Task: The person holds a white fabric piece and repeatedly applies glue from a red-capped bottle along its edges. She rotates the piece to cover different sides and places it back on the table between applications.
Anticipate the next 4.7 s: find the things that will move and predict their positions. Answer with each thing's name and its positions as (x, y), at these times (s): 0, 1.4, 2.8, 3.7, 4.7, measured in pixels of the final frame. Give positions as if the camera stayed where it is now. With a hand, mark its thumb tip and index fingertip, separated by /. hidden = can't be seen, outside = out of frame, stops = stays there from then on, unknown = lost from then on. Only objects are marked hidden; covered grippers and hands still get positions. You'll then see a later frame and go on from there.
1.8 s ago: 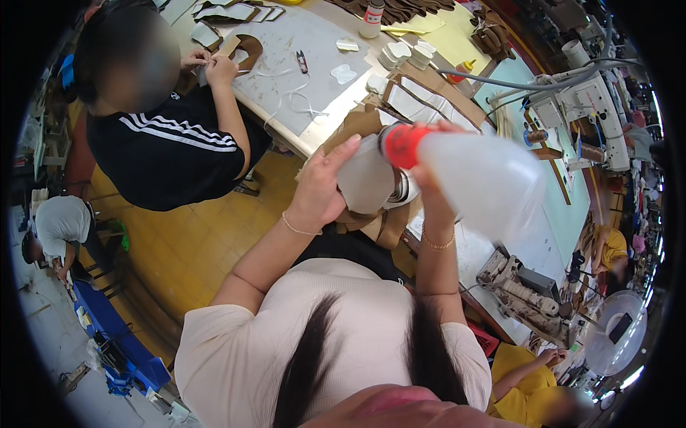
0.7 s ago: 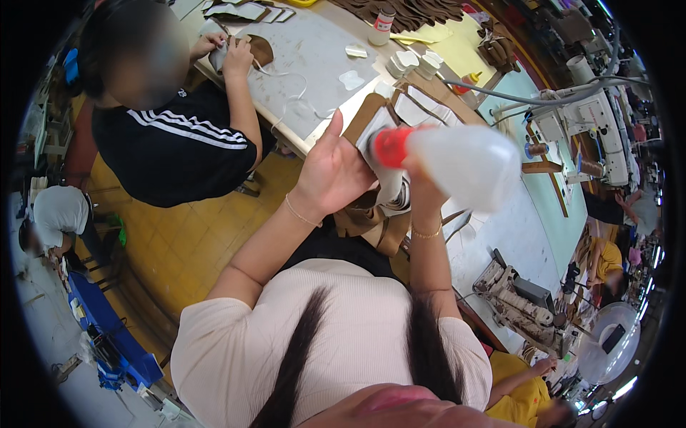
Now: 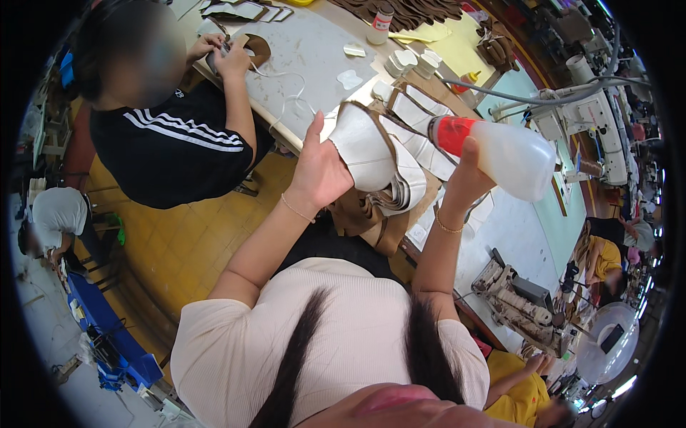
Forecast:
translucent glue bottle with red neck: (495, 152) (442, 189) (516, 146) (491, 177) (440, 183)
white fabric piece with brown trim: (362, 148) (373, 135) (363, 149) (366, 167) (357, 134)
left hand: (316, 108)/(370, 113) (334, 119)/(399, 135) (305, 119)/(367, 124) (315, 135)/(368, 140) (307, 127)/(379, 128)
right hand: (459, 132)/(481, 127) (388, 172)/(414, 141) (476, 122)/(496, 120) (455, 164)/(482, 146) (391, 173)/(404, 147)

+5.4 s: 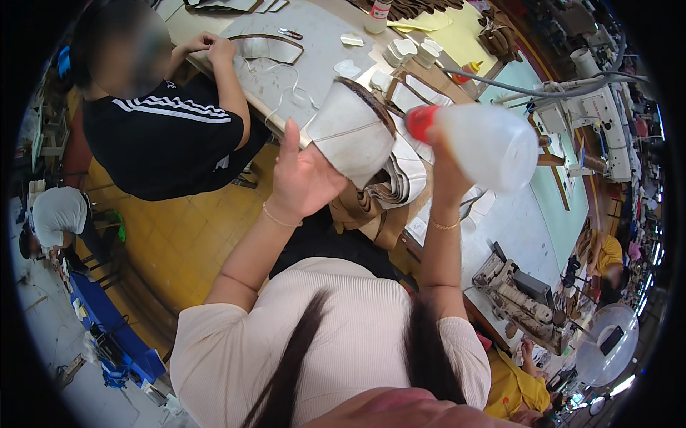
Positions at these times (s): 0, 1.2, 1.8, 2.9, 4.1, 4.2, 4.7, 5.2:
translucent glue bottle with red neck: (477, 139) (488, 143) (492, 148) (470, 150) (467, 171) (435, 212) (501, 155) (507, 172)
white fabric piece with brown trim: (354, 132) (357, 145) (351, 136) (353, 154) (355, 134) (360, 130) (372, 148) (359, 139)
left hand: (280, 120)/(361, 116) (284, 120)/(359, 120) (294, 97)/(356, 105) (301, 119)/(351, 118) (274, 116)/(389, 127) (274, 115)/(388, 127) (284, 147)/(382, 138) (299, 111)/(366, 111)
right hand: (419, 138)/(437, 126) (439, 136)/(470, 120) (449, 130)/(480, 116) (432, 139)/(454, 121) (401, 166)/(432, 129) (383, 188)/(411, 148) (448, 140)/(480, 123) (456, 151)/(487, 130)

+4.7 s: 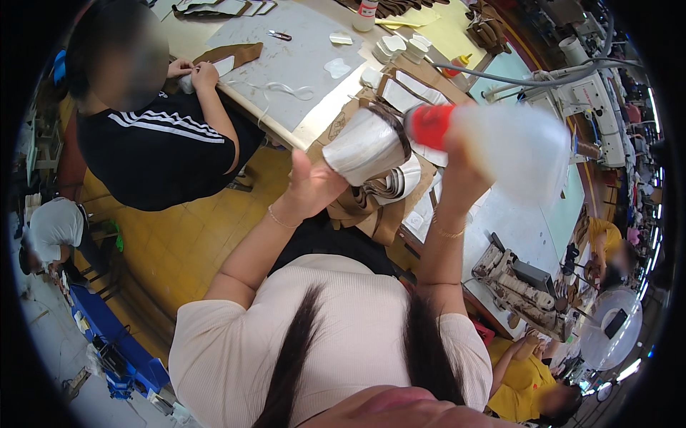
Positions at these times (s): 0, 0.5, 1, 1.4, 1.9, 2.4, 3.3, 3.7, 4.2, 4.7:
translucent glue bottle with red neck: (493, 144) (499, 161) (478, 111) (439, 162) (471, 150) (482, 155) (431, 169) (447, 150) (469, 170) (486, 144)
white fabric piece with brown trim: (366, 144) (352, 136) (349, 139) (353, 112) (357, 131) (345, 147) (346, 118) (346, 119) (347, 123) (348, 132)
left hand: (278, 148)/(374, 134) (292, 111)/(357, 108) (290, 129)/(350, 116) (292, 109)/(379, 114) (272, 114)/(373, 107) (293, 111)/(356, 109) (279, 107)/(366, 102) (275, 109)/(361, 100) (265, 107)/(354, 100) (263, 105)/(353, 105)
right hand: (440, 133)/(471, 114) (448, 143)/(478, 121) (443, 109)/(466, 96) (378, 152)/(401, 123) (405, 150)/(430, 119) (438, 142)/(460, 119) (393, 140)/(411, 130) (402, 150)/(422, 130) (424, 157)/(445, 132) (436, 137)/(464, 126)

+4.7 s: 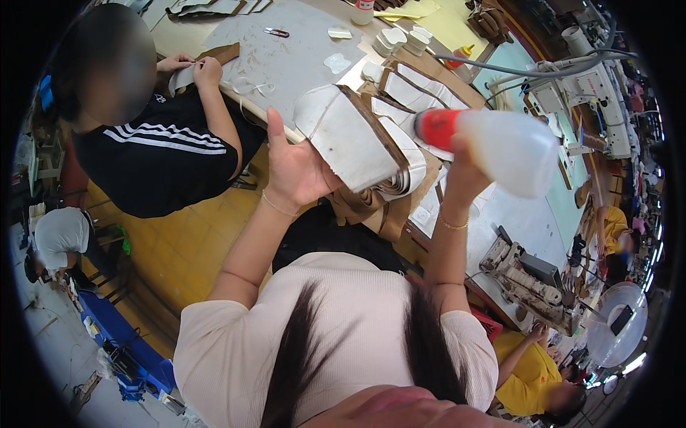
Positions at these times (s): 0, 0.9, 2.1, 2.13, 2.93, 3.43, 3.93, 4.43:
translucent glue bottle with red neck: (493, 146) (482, 191) (490, 177) (498, 172) (503, 189) (515, 160) (491, 194) (567, 253)
white fabric piece with brown trim: (349, 135) (359, 150) (359, 159) (362, 163) (375, 155) (382, 167) (382, 164) (480, 201)
left hand: (261, 111)/(354, 106) (275, 119)/(366, 119) (296, 142)/(360, 131) (294, 140)/(359, 130) (326, 161)/(372, 135) (336, 182)/(378, 147) (302, 150)/(377, 131) (420, 217)/(422, 170)
right hand: (441, 140)/(470, 126) (435, 183)/(478, 142) (442, 184)/(484, 147) (450, 176)/(486, 142) (460, 169)/(486, 135) (473, 153)/(492, 134) (490, 220)/(464, 170) (555, 295)/(540, 222)

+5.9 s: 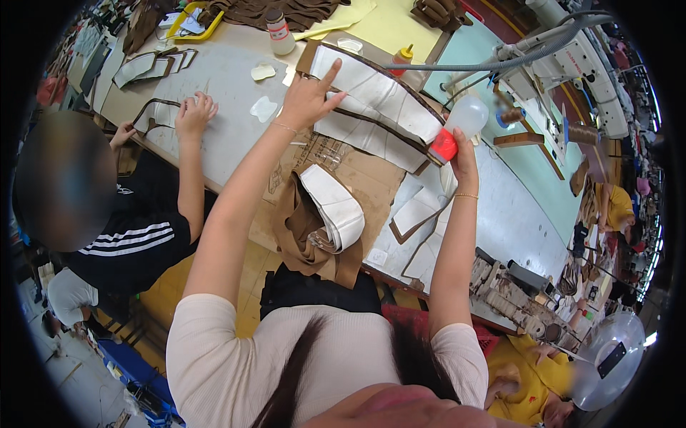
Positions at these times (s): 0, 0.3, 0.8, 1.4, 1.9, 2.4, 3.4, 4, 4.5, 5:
translucent glue bottle with red neck: (460, 127) (443, 126) (421, 192) (359, 227) (356, 222) (361, 217) (419, 271) (344, 340) (324, 347) (348, 332)
white fabric piece with brown trim: (375, 94) (370, 111) stops
white fabric piece with brown trim: (333, 203) (333, 203) (333, 203) (316, 220) (300, 222) (307, 222) (250, 269) (265, 284) (240, 293) (237, 297)
left hand: (340, 97)/(339, 63) (345, 123)/(353, 99) (313, 191)/(315, 200) (311, 204)/(322, 201) (289, 210)/(294, 211) (294, 209)/(300, 215) (248, 256)/(262, 229) (258, 268)/(254, 236) (193, 272)/(275, 260) (182, 267)/(253, 252)
right hand: (456, 128)/(446, 121) (439, 123)/(436, 125) (428, 193)/(405, 182) (357, 236)/(345, 214) (358, 223)/(342, 212) (369, 212)/(340, 215) (381, 300)/(425, 215) (283, 321)/(326, 279) (269, 337)/(282, 299) (282, 325)/(295, 288)

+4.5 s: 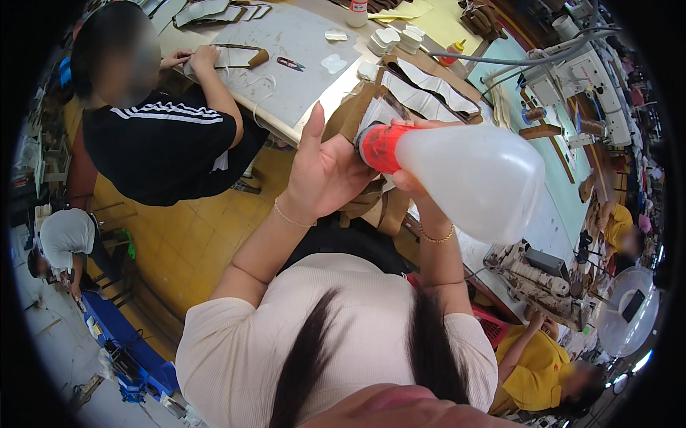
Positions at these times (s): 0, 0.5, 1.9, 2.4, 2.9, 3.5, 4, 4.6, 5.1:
translucent glue bottle with red neck: (456, 171) (472, 162) (469, 105) (458, 105) (453, 94) (461, 88) (428, 114) (443, 140) (450, 90)
white fabric piece with brown trim: (373, 120) (369, 123) (337, 140) (341, 131) (343, 126) (353, 122) (338, 105) (334, 99) (344, 105)
left hand: (311, 106)/(393, 119) (296, 103)/(383, 100) (279, 112)/(336, 106) (289, 91)/(349, 92) (295, 103)/(346, 101) (301, 97)/(359, 107) (276, 90)/(368, 99) (255, 90)/(357, 87) (259, 96)/(364, 95)
right hand: (391, 171)/(426, 117) (401, 167)/(428, 122) (403, 108)/(418, 91) (400, 103)/(432, 83) (407, 93)/(431, 80) (402, 90)/(427, 78) (380, 111)/(387, 90) (375, 143)/(394, 107) (397, 75)/(423, 53)

